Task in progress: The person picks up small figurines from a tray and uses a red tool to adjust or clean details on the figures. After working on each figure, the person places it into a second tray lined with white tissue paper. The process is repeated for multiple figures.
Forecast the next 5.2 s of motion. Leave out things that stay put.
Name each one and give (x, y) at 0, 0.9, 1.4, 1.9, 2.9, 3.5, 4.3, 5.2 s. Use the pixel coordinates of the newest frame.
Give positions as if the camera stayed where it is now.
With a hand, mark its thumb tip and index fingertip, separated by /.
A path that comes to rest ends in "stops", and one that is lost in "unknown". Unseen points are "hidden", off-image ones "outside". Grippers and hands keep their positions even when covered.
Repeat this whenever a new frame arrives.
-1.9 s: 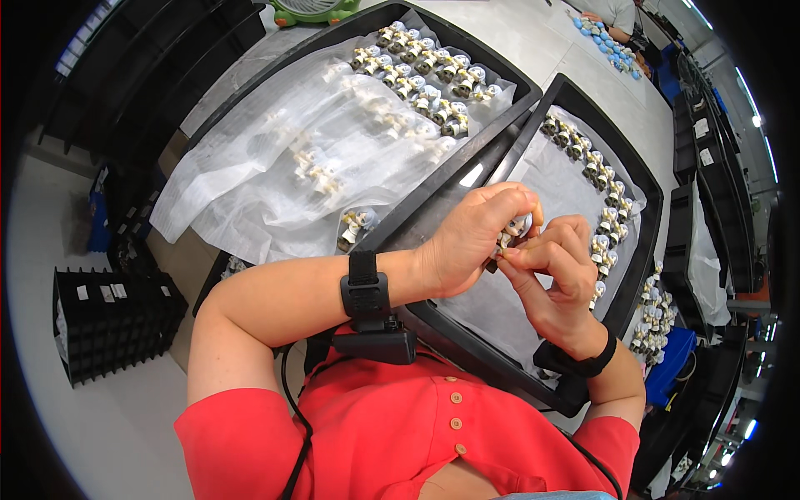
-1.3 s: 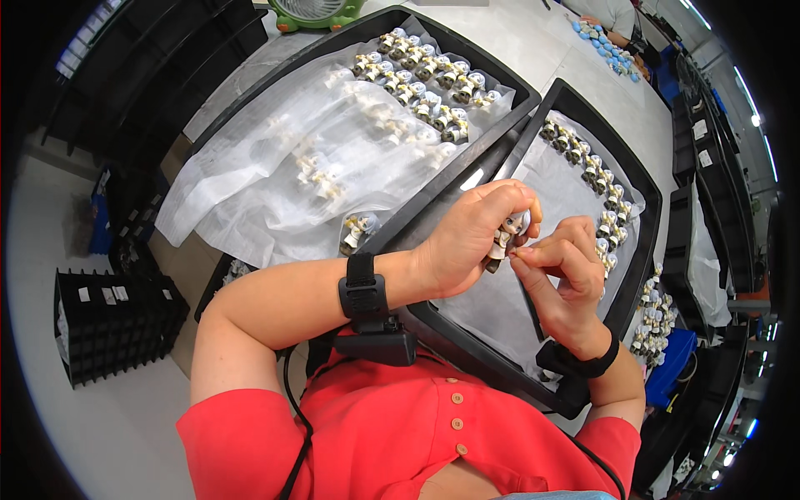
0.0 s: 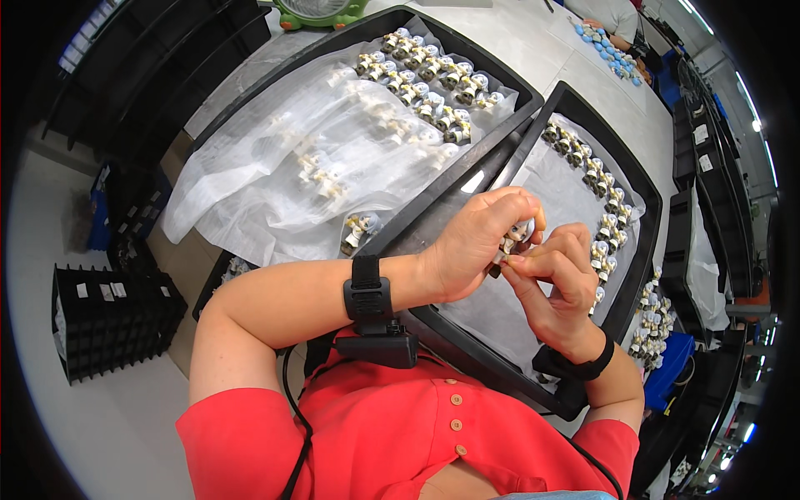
white-haired figurine: (512, 241) (513, 241) (513, 241) (513, 241) (494, 219) (482, 206) (499, 210) (525, 198)
left hand: (532, 197)/(536, 228) (531, 199)/(537, 228) (531, 197)/(536, 227) (531, 197)/(536, 227) (510, 172)/(518, 197) (496, 159)/(503, 181) (481, 141)/(519, 176) (511, 173)/(530, 148)
right hand: (507, 269)/(517, 266) (506, 270)/(516, 267) (509, 268)/(518, 266) (510, 267)/(519, 265) (527, 205)/(535, 199) (534, 226)/(542, 199) (485, 249)/(517, 215) (546, 220)/(527, 175)

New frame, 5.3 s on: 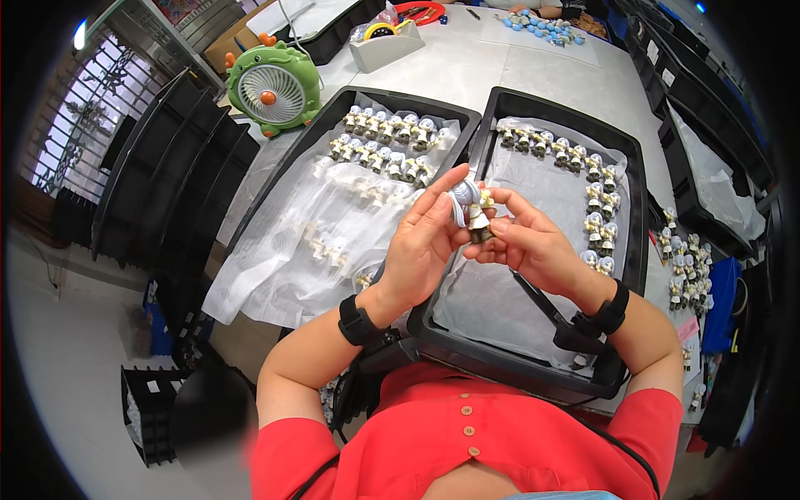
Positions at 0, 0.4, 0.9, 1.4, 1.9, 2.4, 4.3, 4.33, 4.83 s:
white-haired figurine: (472, 210) (486, 191) (483, 202) (478, 205) (464, 227) (464, 230) (465, 228) (465, 229) (357, 160)
left hand: (443, 195)/(461, 166) (456, 199)/(460, 176) (478, 219)/(487, 198) (468, 215)/(486, 194) (449, 208)/(473, 177) (449, 207)/(476, 175) (458, 208)/(478, 190) (456, 205)/(479, 189) (322, 141)/(349, 122)
right hand: (497, 221)/(474, 190) (494, 221)/(490, 189) (486, 230)/(493, 207) (501, 235)/(495, 224) (480, 264)/(474, 236) (477, 266)/(480, 208) (474, 267)/(477, 213) (475, 266)/(478, 213) (490, 230)/(491, 188)

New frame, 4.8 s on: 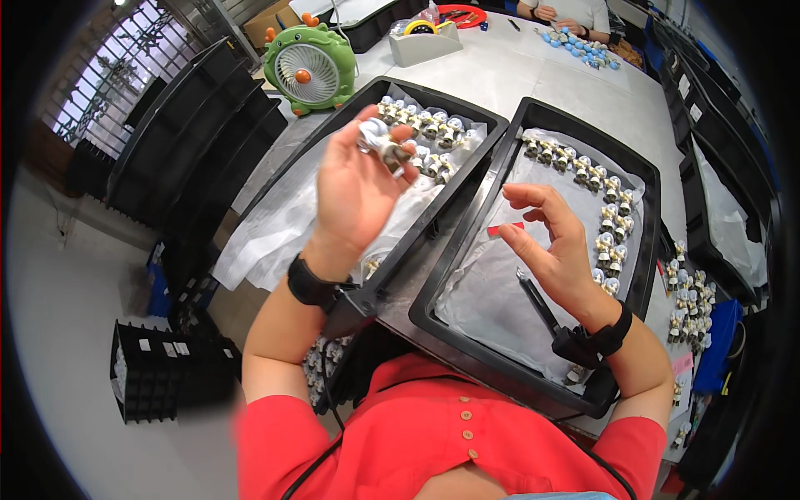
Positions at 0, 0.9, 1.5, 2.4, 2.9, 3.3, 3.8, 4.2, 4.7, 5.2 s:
white-haired figurine: (384, 145) (336, 130) (359, 154) (339, 167) (339, 174) (332, 175) (323, 177) stops
left hand: (352, 121)/(381, 107) (338, 120)/(341, 118) (368, 162)/(363, 149) (336, 178)/(332, 164) (325, 175)/(331, 173) (329, 175)/(332, 168) (329, 166)/(323, 148) (509, 293)/(532, 265) (514, 283)/(526, 269) (515, 285)/(528, 266)
right hand: (504, 230)/(510, 189) (518, 224)/(516, 203) (519, 226)/(515, 214) (515, 231)/(511, 223) (513, 234)/(509, 228) (507, 240)/(502, 232) (525, 198)/(519, 192) (514, 220)/(515, 209) (541, 240)/(545, 230) (584, 288)/(582, 263)

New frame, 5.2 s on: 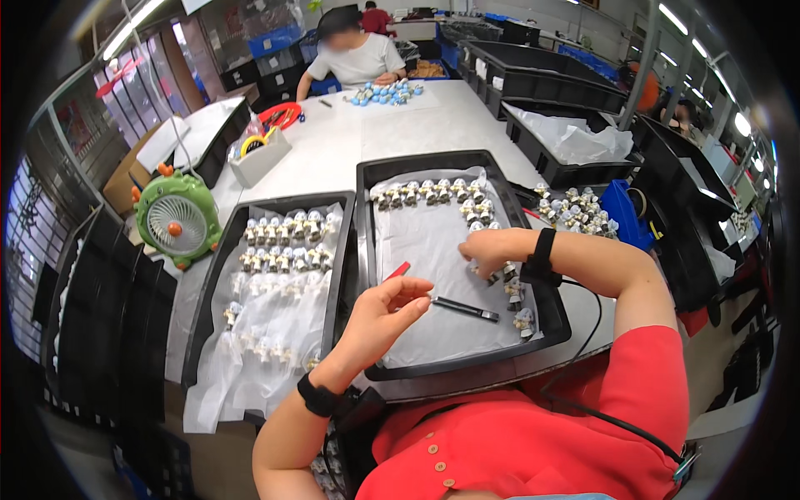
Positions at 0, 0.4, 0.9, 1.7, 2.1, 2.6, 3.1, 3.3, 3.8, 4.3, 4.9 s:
white-haired figurine: (476, 265) (357, 274) (362, 242) (365, 258) (362, 253) (359, 252) (361, 250) (362, 249) (364, 249) stops
left hand: (427, 304)/(427, 286) (354, 264)/(375, 245) (378, 277)/(364, 252) (366, 273)/(378, 266) (360, 269)/(374, 265) (355, 268)/(374, 261) (385, 279)/(378, 259) (383, 277)/(378, 257) (372, 273)/(378, 256) (370, 273)/(377, 259) (372, 274)/(380, 264)
right hand: (486, 275)/(471, 259) (389, 271)/(360, 239) (393, 296)/(363, 245) (396, 317)/(361, 257) (395, 313)/(361, 259) (395, 315)/(362, 253) (390, 304)/(367, 257) (389, 303)/(367, 257) (389, 306)/(365, 256) stops

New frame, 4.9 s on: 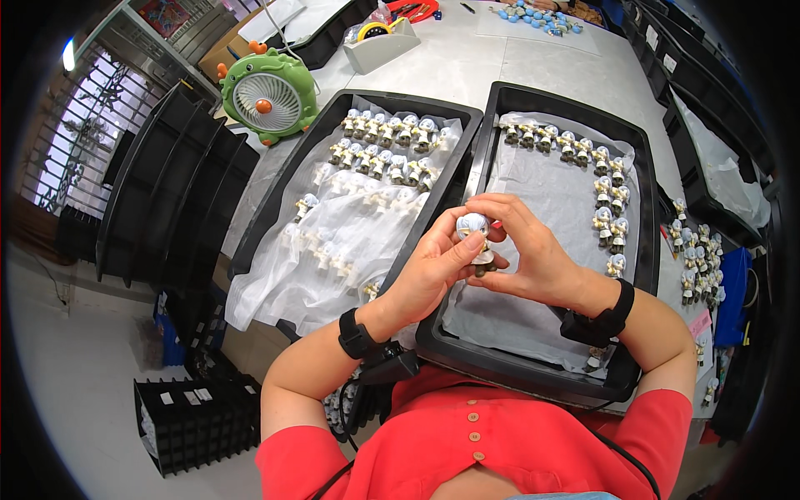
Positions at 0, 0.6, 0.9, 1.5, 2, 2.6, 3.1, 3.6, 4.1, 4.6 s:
left hand: (474, 228)/(487, 214) (480, 236)/(489, 211) (486, 241)/(491, 209) (486, 243)/(489, 209) (488, 241)/(488, 206) (487, 241)/(487, 205) (487, 241)/(488, 205) (490, 243)/(487, 206) (491, 246)/(483, 202) (500, 258)/(482, 205)

